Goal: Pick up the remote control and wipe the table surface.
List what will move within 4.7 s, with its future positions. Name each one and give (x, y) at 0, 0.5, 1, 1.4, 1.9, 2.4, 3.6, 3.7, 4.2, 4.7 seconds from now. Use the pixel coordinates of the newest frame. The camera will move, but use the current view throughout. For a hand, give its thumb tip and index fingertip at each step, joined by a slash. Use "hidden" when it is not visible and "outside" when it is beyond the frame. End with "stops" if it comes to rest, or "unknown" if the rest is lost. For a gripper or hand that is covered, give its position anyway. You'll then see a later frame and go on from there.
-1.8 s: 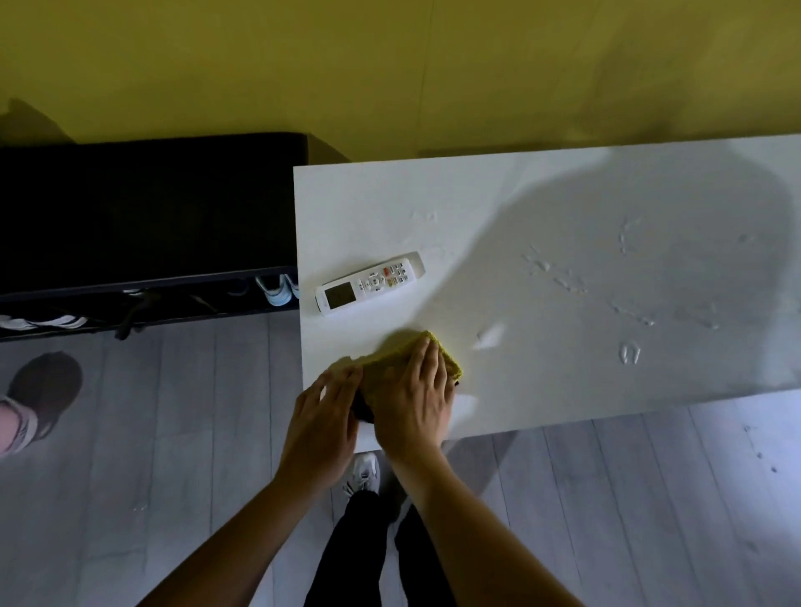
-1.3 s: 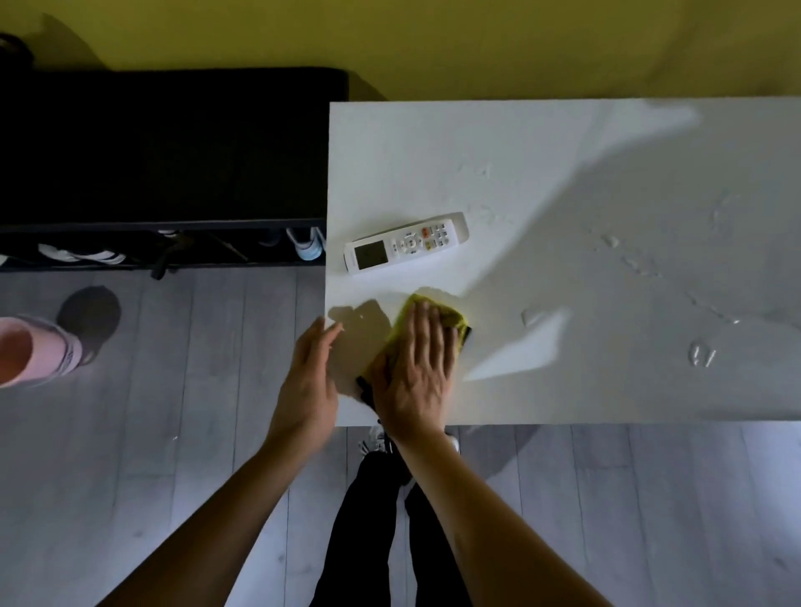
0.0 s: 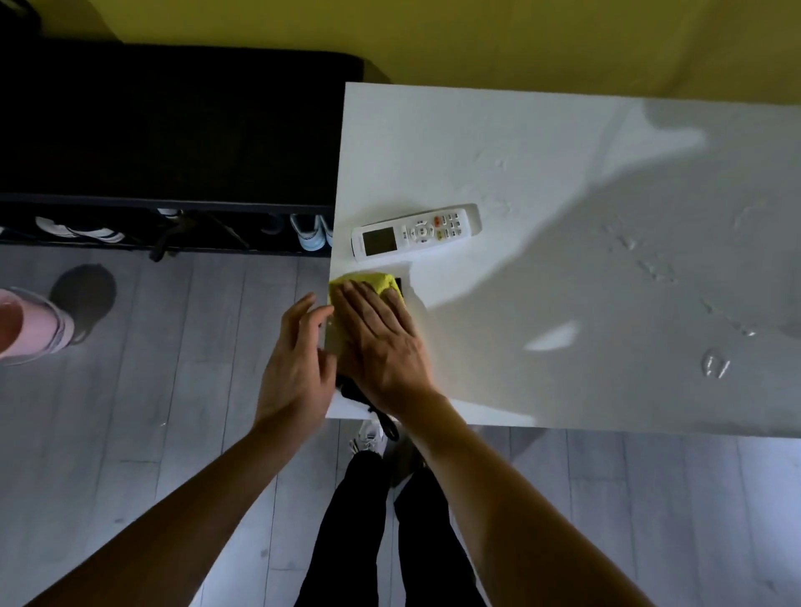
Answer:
white remote control: (411, 233) (415, 230) (313, 234) (362, 234) (406, 287) (404, 286) (331, 235) (323, 226) (354, 214) (419, 202)
yellow cleaning cloth with black loop: (368, 320) (549, 299) (356, 259) (509, 222) (514, 178) (456, 156) (423, 168) (363, 205) (538, 258) (431, 337)
left hand: (327, 352)/(327, 309) (398, 257)/(389, 197) (320, 272)/(291, 241) (355, 275)/(332, 238) (389, 321)/(383, 274) (383, 316)/(382, 267) (316, 260)/(299, 227) (312, 260)/(291, 217) (341, 248)/(326, 203) (402, 234)/(393, 192)
right hand: (335, 340)/(347, 291) (526, 302)/(558, 263) (327, 273)/(333, 229) (483, 232)/(505, 191) (489, 180)/(507, 140) (434, 166)/(438, 128) (394, 179)/(408, 143) (336, 216)/(347, 187) (513, 259)/(545, 223) (402, 351)/(416, 301)

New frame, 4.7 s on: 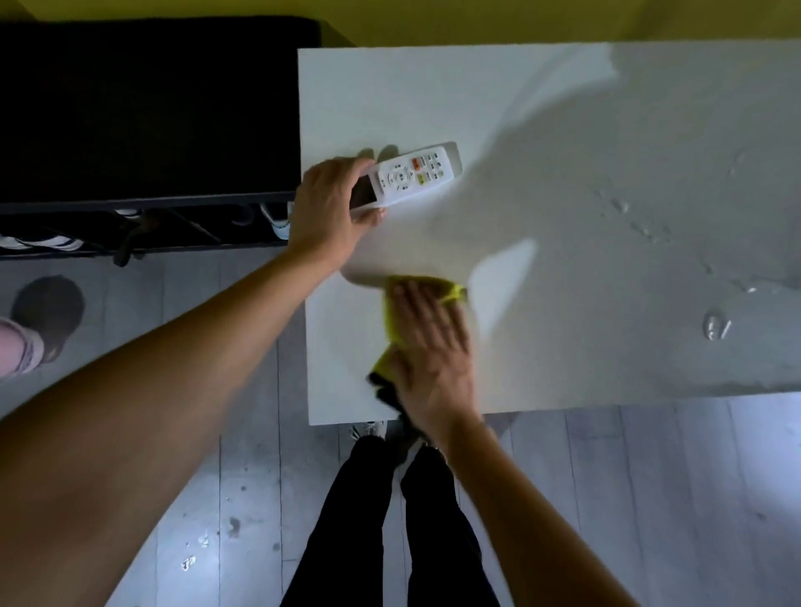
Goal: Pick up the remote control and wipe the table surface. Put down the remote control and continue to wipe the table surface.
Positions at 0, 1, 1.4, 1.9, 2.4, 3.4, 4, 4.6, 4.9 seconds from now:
yellow cleaning cloth with black loop: (423, 329) (593, 360) (520, 356) (785, 342) (530, 304) (577, 233) (530, 177) (725, 157) (552, 129)
left hand: (380, 217)/(366, 171) (447, 335)/(457, 295) (461, 350)/(468, 305) (483, 301)/(477, 258) (463, 304)/(453, 254) (449, 300)/(454, 256) (455, 298)/(454, 252) (497, 239)/(494, 204) (511, 212)/(497, 172)
right hand: (393, 346)/(402, 291) (575, 364)/(595, 321) (488, 371)/(513, 320) (753, 341)/(800, 306) (494, 329)/(506, 269) (552, 252)/(560, 204) (502, 194)/(514, 144) (700, 153)/(734, 119) (529, 141)/(531, 92)

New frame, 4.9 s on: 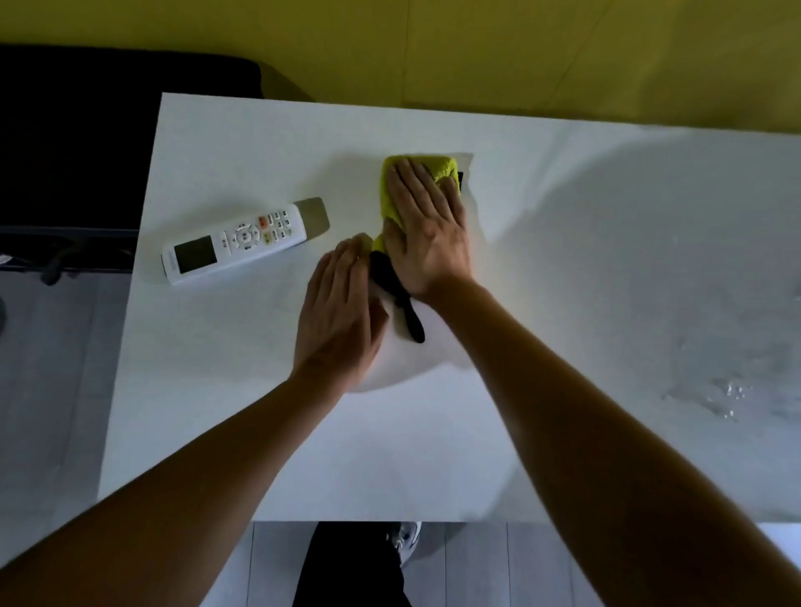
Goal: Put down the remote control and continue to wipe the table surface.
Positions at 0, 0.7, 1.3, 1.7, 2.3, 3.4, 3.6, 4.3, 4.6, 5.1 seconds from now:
yellow cleaning cloth with black loop: (418, 208) (344, 130) (527, 162) (555, 212) (415, 385) (731, 477) outside outside (636, 373) (777, 340)
left hand: (368, 292)/(358, 247) (370, 293)/(360, 247) (371, 292)/(365, 245) (366, 293)/(365, 250) (371, 293)/(367, 253) (508, 418)/(516, 370) (510, 416)/(512, 366) (504, 410)/(499, 356) (505, 412)/(501, 358) (532, 338)/(526, 287)
right hand: (390, 219)/(397, 167) (317, 144)/(322, 101) (493, 171)/(527, 128) (524, 218)/(549, 176) (384, 402)/(399, 346) (695, 481)/(722, 427) (780, 462)/outside (776, 387)/outside (577, 390)/(628, 332) (735, 338)/(775, 294)

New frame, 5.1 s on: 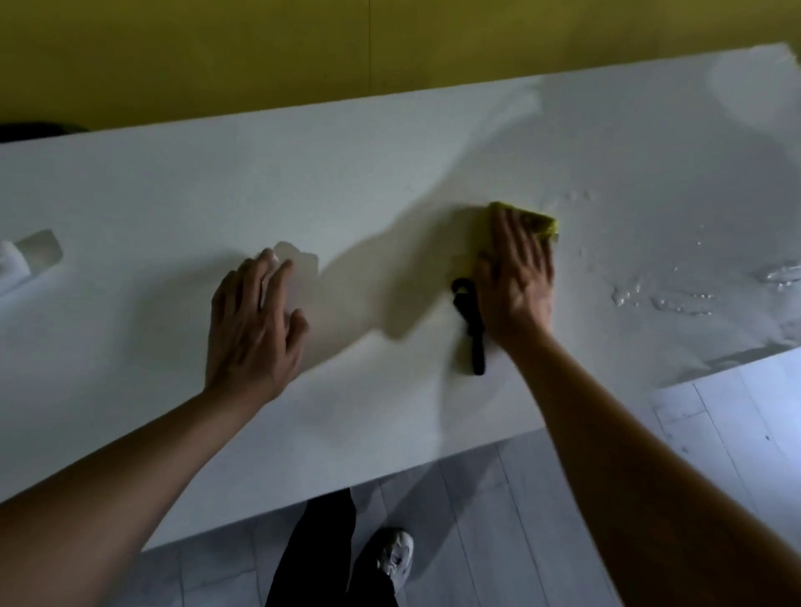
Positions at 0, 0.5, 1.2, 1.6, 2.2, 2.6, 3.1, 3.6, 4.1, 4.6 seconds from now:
yellow cleaning cloth with black loop: (516, 253) (332, 229) (293, 169) (475, 112) (431, 111) (364, 125) (388, 168) (302, 280) (487, 278) (424, 372)
left hand: (291, 311)/(279, 264) (274, 231)/(268, 201) (278, 219)/(236, 165) (249, 194)/(237, 158) (247, 192)/(231, 160) (228, 211)/(211, 172) (198, 261)/(177, 215) (199, 259)/(186, 218) (314, 323)/(318, 284) (377, 323)/(373, 286)
right hand: (481, 261)/(505, 213) (310, 243)/(308, 198) (262, 182)/(267, 137) (449, 105)/(478, 76) (407, 118)/(421, 81) (336, 132)/(351, 94) (360, 188)/(376, 138) (271, 296)/(282, 245) (463, 282)/(477, 240) (403, 397)/(399, 343)

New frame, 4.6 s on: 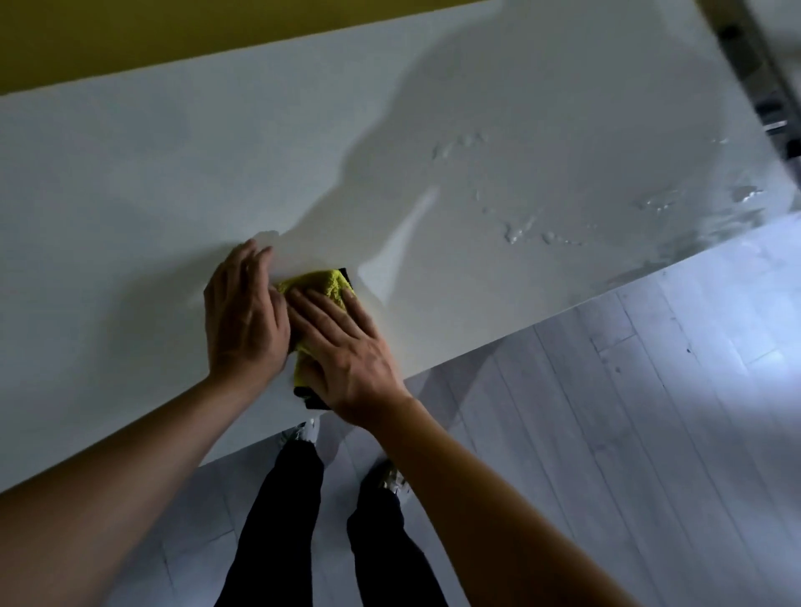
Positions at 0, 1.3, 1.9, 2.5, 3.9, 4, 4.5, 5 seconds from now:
yellow cleaning cloth with black loop: (323, 327) (528, 233) (429, 216) (431, 137) (476, 55) (449, 52) (440, 35) (296, 70)
left hand: (269, 285)/(265, 250) (368, 222)/(360, 180) (359, 217)/(342, 174) (357, 216)/(337, 178) (298, 164)/(277, 118) (299, 165)/(278, 121) (295, 164)/(278, 118) (294, 164)/(270, 124)
right hand: (305, 352)/(293, 302) (506, 245)/(516, 197) (412, 235)/(409, 186) (408, 155)/(415, 108) (452, 56)/(467, 19) (419, 60)/(435, 25) (417, 50)/(422, 8) (287, 91)/(270, 51)

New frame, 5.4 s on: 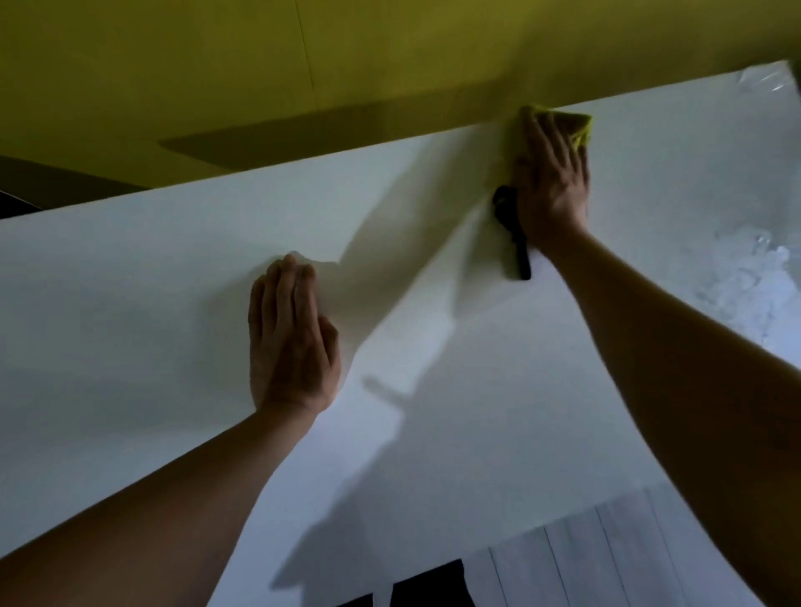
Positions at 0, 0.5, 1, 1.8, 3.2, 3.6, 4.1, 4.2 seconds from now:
yellow cleaning cloth with black loop: (552, 158) (395, 279) (453, 346) (679, 381) outside (711, 316) outside outside
left hand: (315, 316)/(297, 265) (323, 317)/(302, 269) (317, 317)/(303, 268) (612, 377)/(600, 326) (623, 335)/(613, 286) (625, 332)/(608, 285) (612, 329)/(592, 285) (616, 328)/(596, 284)
right hand: (520, 163)/(533, 120) (372, 310)/(379, 246) (416, 374)/(438, 312) (661, 393)/(667, 346) outside (675, 342)/(693, 283) (799, 261)/outside outside

